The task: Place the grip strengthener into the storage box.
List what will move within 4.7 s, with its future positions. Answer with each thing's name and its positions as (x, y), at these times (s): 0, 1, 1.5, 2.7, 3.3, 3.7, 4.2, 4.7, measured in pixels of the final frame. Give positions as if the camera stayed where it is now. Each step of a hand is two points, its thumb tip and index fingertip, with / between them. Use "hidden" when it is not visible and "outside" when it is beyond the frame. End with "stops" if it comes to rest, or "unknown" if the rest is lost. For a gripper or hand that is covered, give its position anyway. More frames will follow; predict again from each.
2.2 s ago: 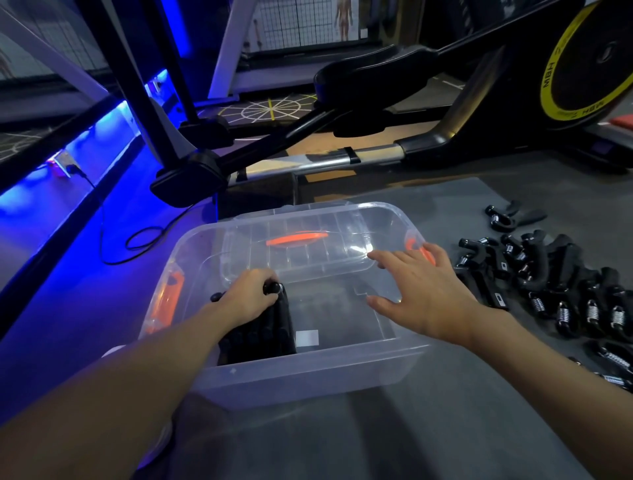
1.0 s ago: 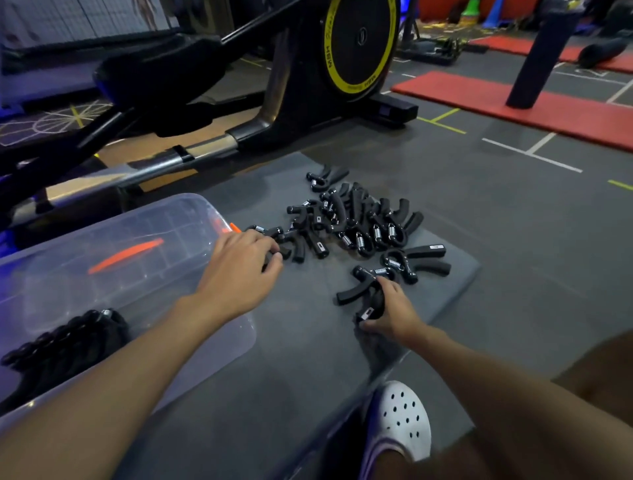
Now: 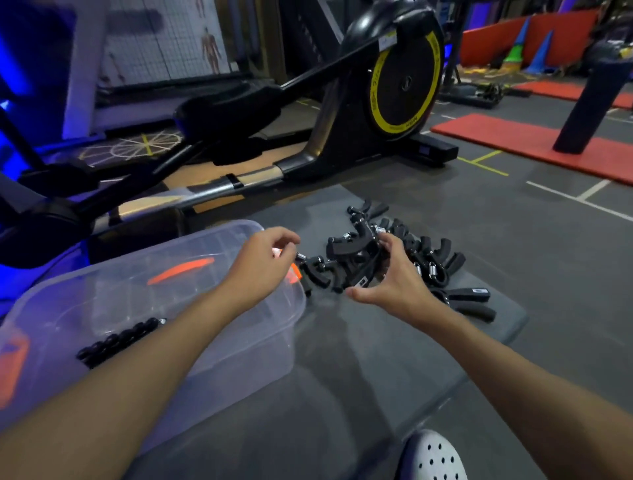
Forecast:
black grip strengthener: (358, 255) (173, 294) (180, 332) (174, 346) (178, 338) stops
black grip strengthener: (331, 272) (331, 272) (331, 272) (331, 272) (331, 272) (331, 272) (344, 273) (321, 238)
left hand: (291, 244)/(302, 242) (163, 269)/(162, 257) (178, 310)/(178, 305) (171, 318)/(166, 307) (301, 274)/(293, 252) (302, 277)/(297, 250) (301, 276)/(298, 253) (279, 255)/(273, 235)
right hand: (345, 294)/(376, 234) (184, 319)/(196, 259) (213, 290)/(221, 248) (218, 287)/(222, 249) (340, 276)/(348, 271) (332, 284)/(354, 271) (340, 288)/(367, 277) (331, 261)/(365, 233)

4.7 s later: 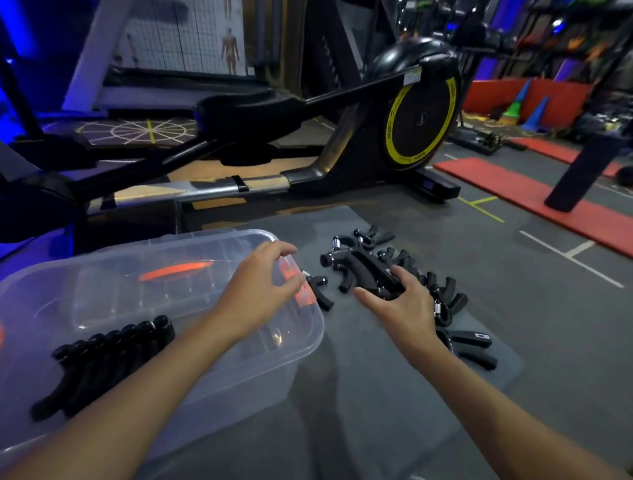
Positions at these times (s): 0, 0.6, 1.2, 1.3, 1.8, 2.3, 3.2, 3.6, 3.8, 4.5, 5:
clear plastic storage box with orange latches: (158, 336) (158, 336) (158, 336) (158, 336) (158, 336) (158, 336) (175, 342) (199, 337) (211, 336) (224, 338) (216, 328)
black grip strengthener: (361, 267) (240, 255) (186, 319) (185, 323) (181, 350) (243, 331) stops
left hand: (304, 276)/(299, 253) (222, 254)/(212, 236) (185, 299)/(184, 292) (185, 306)/(181, 301) (178, 329)/(176, 321) (177, 317)/(177, 308) (111, 309)/(100, 303) (146, 305)/(131, 297) (166, 303)/(151, 293) (194, 304)/(177, 298) (233, 330)/(240, 307)
right hand: (354, 289)/(388, 263) (242, 282)/(264, 267) (252, 303)/(272, 257) (253, 303)/(270, 258) (254, 301)/(271, 257) (258, 301)/(271, 257) (262, 299)/(280, 251) (283, 293)/(301, 244) (297, 294)/(317, 247) (316, 300)/(335, 255) (313, 309)/(331, 261)

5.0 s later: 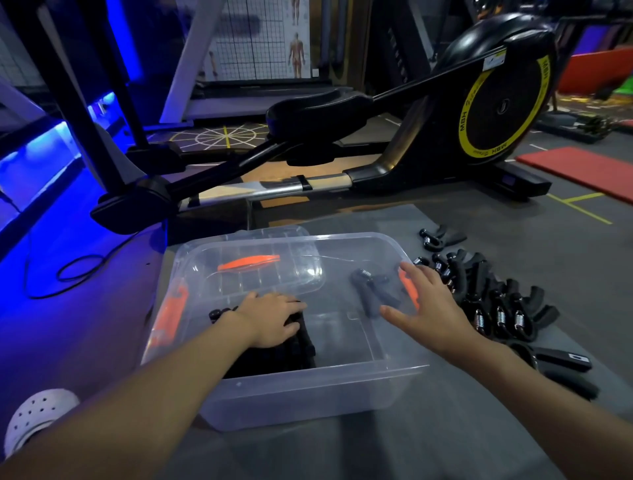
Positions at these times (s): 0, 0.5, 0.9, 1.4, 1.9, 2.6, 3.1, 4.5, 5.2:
black grip strengthener: (549, 366) (549, 366) (549, 366) (549, 366) (527, 371) (513, 267) (364, 270) (322, 345) (322, 345)
black grip strengthener: (370, 290) (370, 290) (370, 290) (370, 290) (370, 290) (370, 290) (370, 290) (370, 290) (400, 297)
left hand: (299, 322)/(306, 301) (307, 308)/(310, 291) (465, 291)/(457, 280) (487, 318)/(467, 309) (485, 315)/(468, 314) (486, 275)/(487, 254) (350, 248)/(353, 234) (339, 283)/(337, 276) (430, 272)/(411, 249)
right hand: (380, 309)/(399, 262) (387, 302)/(405, 260) (484, 327)/(496, 309) (533, 379)/(572, 365) (522, 399)/(554, 368) (512, 299)/(549, 268) (405, 269)/(408, 257) (401, 279)/(404, 261) (397, 307)/(406, 310)

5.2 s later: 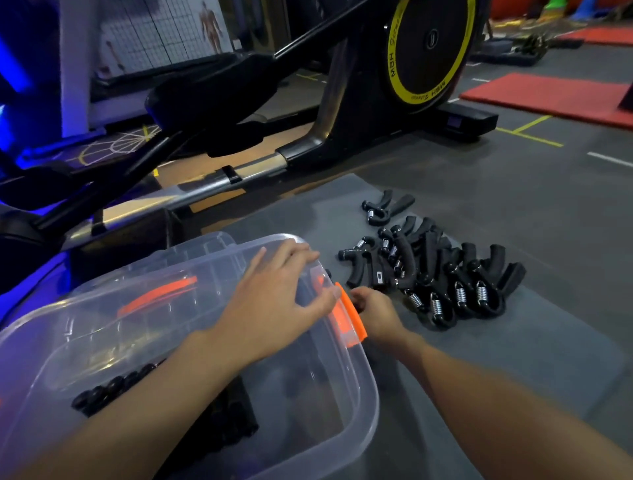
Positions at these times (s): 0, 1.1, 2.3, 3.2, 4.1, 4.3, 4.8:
black grip strengthener: (341, 297) (367, 260) (223, 377) (233, 387) (254, 411) stops
left hand: (338, 286)/(321, 250) (326, 276)/(319, 250) (233, 325)/(222, 318) (232, 352)/(226, 349) (345, 298)/(323, 271) (346, 320)/(323, 283) (348, 323)/(327, 285)
right hand: (336, 314)/(351, 312) (375, 266)/(380, 254) (275, 332)/(294, 266) (275, 334)/(289, 270) (407, 286)/(427, 270) (430, 304)/(463, 277) (407, 313)/(437, 266)

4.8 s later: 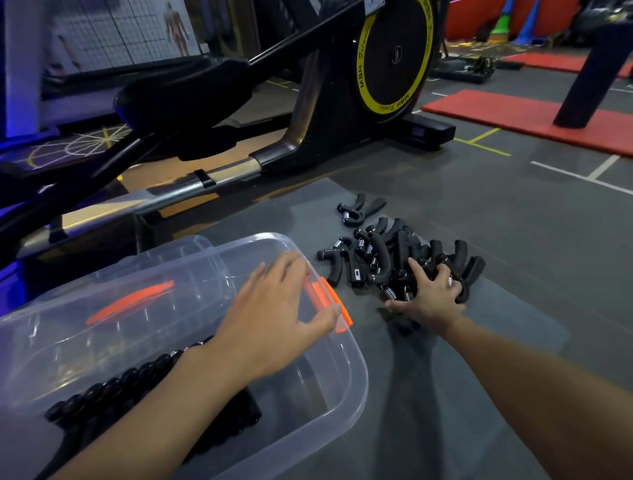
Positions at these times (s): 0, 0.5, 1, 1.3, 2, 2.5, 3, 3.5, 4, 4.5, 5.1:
black grip strengthener: hidden hidden hidden hidden (464, 302) (464, 308) (413, 242) (217, 329) (183, 370) (230, 372) (236, 372)
pile of black grip strengtheners: (405, 263) (390, 278) (383, 286) (382, 285) (403, 322) (410, 331) stops
left hand: (338, 309)/(314, 278) (340, 303)/(309, 285) (341, 283)/(319, 238) (343, 282)/(327, 237) (356, 296)/(328, 256) (366, 311)/(353, 272) (362, 286)/(362, 231) (230, 331)/(244, 291) (212, 304)/(205, 303) (234, 325)/(213, 334) (237, 343)/(228, 339)
right hand: (384, 306)/(409, 262) (389, 314)/(401, 284) (348, 252)/(372, 225) (348, 258)/(359, 236) (401, 283)/(417, 252) (446, 325)/(461, 317) (417, 260)/(423, 246) (268, 316)/(265, 270) (272, 337)/(278, 270) (280, 345)/(273, 277) (283, 347)/(272, 278)

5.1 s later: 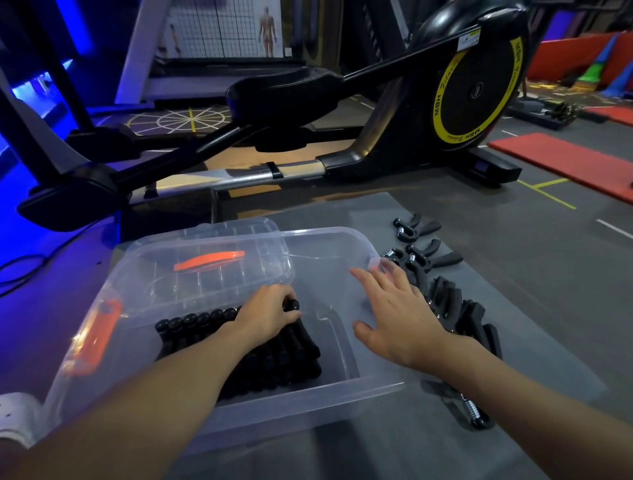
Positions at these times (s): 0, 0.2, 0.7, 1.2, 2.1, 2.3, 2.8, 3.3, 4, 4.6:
black grip strengthener: (303, 332) (302, 331) (325, 349) stops
black grip strengthener: hidden hidden (450, 355) (450, 355) (466, 309) (434, 262) (384, 259) (362, 282) (341, 315) (314, 330)
left hand: (301, 312)/(294, 307) (296, 314)/(293, 307) (411, 299)/(404, 285) (430, 332)/(416, 305) (430, 315)/(420, 293) (414, 265)/(424, 227) (371, 265)/(368, 275) (370, 258)/(379, 231) (348, 287)/(335, 280) (313, 312)/(299, 304)
right hand: (353, 319)/(352, 263) (356, 313)/(355, 264) (442, 312)/(452, 304) (440, 379)/(473, 342) (461, 314)/(482, 298) (447, 292)/(466, 258) (433, 261)/(436, 230) (409, 253)/(397, 246) (375, 292)/(383, 258) (374, 295)/(381, 260)

